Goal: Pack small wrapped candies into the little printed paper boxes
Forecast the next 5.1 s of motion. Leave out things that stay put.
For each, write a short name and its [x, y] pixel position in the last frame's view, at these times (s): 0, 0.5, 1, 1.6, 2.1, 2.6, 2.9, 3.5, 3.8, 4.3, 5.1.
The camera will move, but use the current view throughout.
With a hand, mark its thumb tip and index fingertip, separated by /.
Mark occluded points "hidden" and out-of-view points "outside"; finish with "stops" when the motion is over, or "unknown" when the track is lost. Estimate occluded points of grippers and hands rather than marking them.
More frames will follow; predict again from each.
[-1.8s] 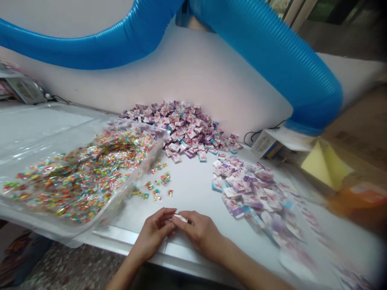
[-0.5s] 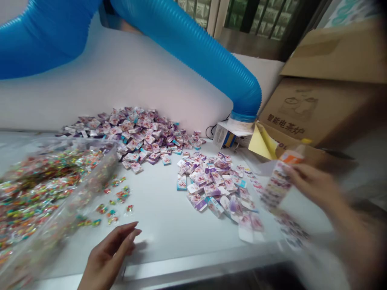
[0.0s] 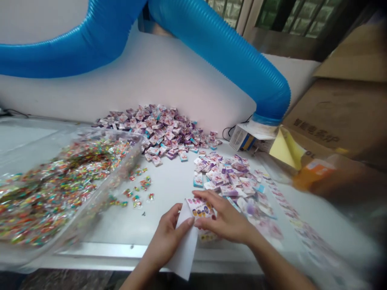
nail sticker sheet: [192, 226] [176, 247] [175, 254] [183, 239] [179, 238] [184, 241] [184, 229] [203, 216] [211, 217] [198, 194] [162, 219]
small teal and pink paper box: [198, 180] [198, 180] [198, 180] [198, 180] [198, 180] [198, 180] [198, 180] [198, 180] [196, 178] [182, 212] [164, 222]
left hand: [195, 217]/[197, 211] [190, 218]/[190, 225] [185, 228]/[185, 231] [186, 242]/[184, 248] [181, 233]/[183, 228] [179, 230]/[183, 232] [179, 218]/[177, 227] [198, 177]/[191, 182] [200, 182]/[194, 178] [178, 205]/[185, 207] [163, 234]/[165, 216]
right hand: [196, 219]/[192, 195] [187, 205]/[196, 215] [185, 224]/[186, 228] [186, 219]/[187, 223] [182, 227]/[183, 226] [182, 225]/[184, 226] [188, 220]/[184, 231] [209, 211]/[211, 225] [216, 212]/[219, 225] [206, 191]/[206, 199] [164, 217]/[170, 222]

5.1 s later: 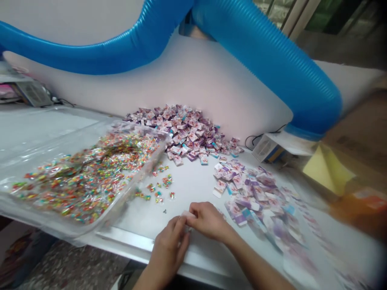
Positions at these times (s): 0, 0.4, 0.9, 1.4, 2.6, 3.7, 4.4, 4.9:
small teal and pink paper box: [187, 222] [169, 218] [182, 221] [186, 221] [175, 226] [172, 226] hidden hidden
small wrapped candy: [172, 196] [171, 197] [183, 212] hidden hidden hidden hidden hidden
small purple and pink paper box: [221, 215] [221, 215] [221, 215] [221, 215] [221, 215] [221, 215] [211, 209] [199, 213]
left hand: [186, 234]/[190, 216] [170, 228]/[168, 213] [182, 227]/[183, 211] [186, 227]/[183, 212] [178, 222]/[175, 223] [178, 229]/[180, 223] [186, 219]/[187, 221] [204, 222]/[201, 212]
right hand: [188, 217]/[194, 223] [174, 197]/[173, 197] [185, 213]/[184, 216] [192, 215]/[189, 209] [181, 223]/[174, 224] [180, 233]/[169, 226] [213, 216]/[212, 205] [319, 218]/[312, 208]

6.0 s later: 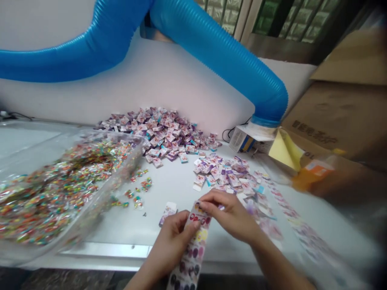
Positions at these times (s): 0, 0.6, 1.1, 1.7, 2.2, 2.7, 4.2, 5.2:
small purple and pink paper box: [168, 214] [168, 214] [168, 214] [168, 214] [167, 215] [168, 219] [150, 222] [161, 228]
nail sticker sheet: [192, 246] [176, 257] [176, 243] [184, 243] [187, 222] [176, 207] [148, 215] hidden
small wrapped candy: [138, 201] [138, 201] [138, 201] [138, 201] [138, 201] [138, 201] [151, 215] hidden
small wrapped candy: [138, 205] [138, 205] [138, 205] [138, 205] [138, 205] [138, 205] [156, 221] [162, 216]
left hand: [202, 220]/[203, 230] [184, 237]/[184, 235] [180, 240]/[181, 225] [176, 245]/[187, 229] [173, 217]/[168, 210] [166, 224]/[169, 209] [150, 227]/[149, 215] [160, 231]/[161, 227]
right hand: [201, 204]/[199, 208] [184, 223]/[182, 223] [179, 237]/[177, 237] [182, 233]/[181, 231] [192, 222]/[193, 233] [182, 207]/[183, 214] [156, 210]/[155, 213] [164, 227]/[162, 232]

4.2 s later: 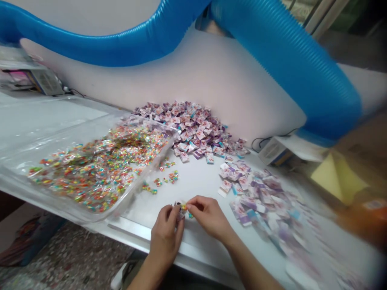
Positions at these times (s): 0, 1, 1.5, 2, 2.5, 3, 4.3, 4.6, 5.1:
small purple and pink paper box: [180, 213] [193, 223] [190, 225] [186, 224] [183, 225] [186, 221] [184, 220] [201, 236] hidden
small wrapped candy: [190, 215] [194, 211] stops
left hand: [180, 218]/[180, 206] [192, 227]/[192, 222] [190, 223]/[184, 225] [186, 222]/[184, 220] [185, 223]/[182, 222] [182, 223]/[181, 219] [183, 223]/[182, 214] [183, 220]/[181, 212] [194, 220]/[199, 214]
right hand: [189, 204]/[187, 207] [194, 223]/[192, 228] [195, 226]/[191, 223] [190, 224]/[181, 219] [192, 229]/[181, 230] [192, 224]/[183, 215] [189, 230]/[179, 220] [199, 230]/[193, 232] [312, 213]/[311, 209]

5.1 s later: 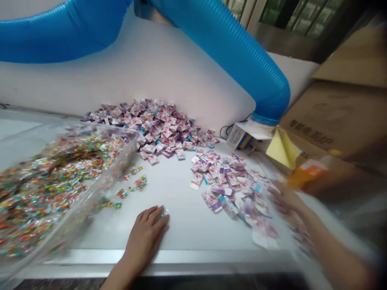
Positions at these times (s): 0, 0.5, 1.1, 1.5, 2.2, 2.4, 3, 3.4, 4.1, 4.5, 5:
nail sticker sheet: [275, 196] [290, 196] [184, 246] [167, 268] [179, 243] [179, 242] [190, 224] [211, 221] [210, 213] [188, 208] [157, 230]
small printed paper box: hidden hidden [197, 181] [197, 181] [197, 181] [197, 181] [197, 181] [200, 177] [188, 194] [177, 211] [166, 219]
left hand: [165, 227]/[170, 219] [167, 222]/[169, 210] [189, 236]/[193, 230] [177, 232]/[174, 243] [182, 243]/[183, 242] [181, 245]/[182, 236] [185, 219]/[180, 234] [205, 182]/[197, 175] [186, 199]/[185, 195] [176, 218]/[177, 207] unknown
right hand: [268, 186]/[268, 182] [308, 179]/[300, 181] [189, 219]/[186, 221] [185, 239]/[186, 249] [182, 237]/[180, 231] [182, 232]/[180, 230] [197, 227]/[196, 232] [218, 226]/[221, 236] [216, 216]/[220, 227] [196, 209]/[199, 218] [165, 225]/[172, 229]

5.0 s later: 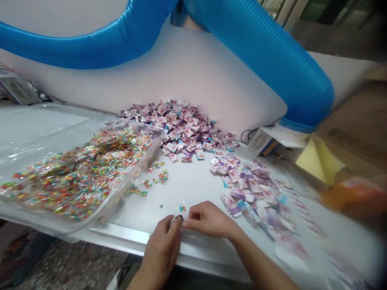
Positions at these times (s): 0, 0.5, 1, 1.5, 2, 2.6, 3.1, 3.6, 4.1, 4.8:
small wrapped candy: [182, 208] [189, 204] [183, 214] hidden hidden hidden hidden hidden hidden hidden
nail sticker sheet: [179, 219] [174, 213] hidden hidden hidden hidden hidden hidden hidden hidden
small printed paper box: [187, 210] [176, 216] [182, 219] [183, 221] [177, 226] [178, 222] [177, 223] [177, 219] [190, 227] hidden
right hand: [186, 216]/[192, 221] [187, 203]/[188, 204] [192, 220]/[185, 220] [191, 216]/[188, 210] [184, 224]/[181, 229] [181, 219]/[174, 218] [185, 228]/[176, 229] [184, 232]/[176, 219] [190, 218]/[183, 216] [282, 199]/[275, 197]

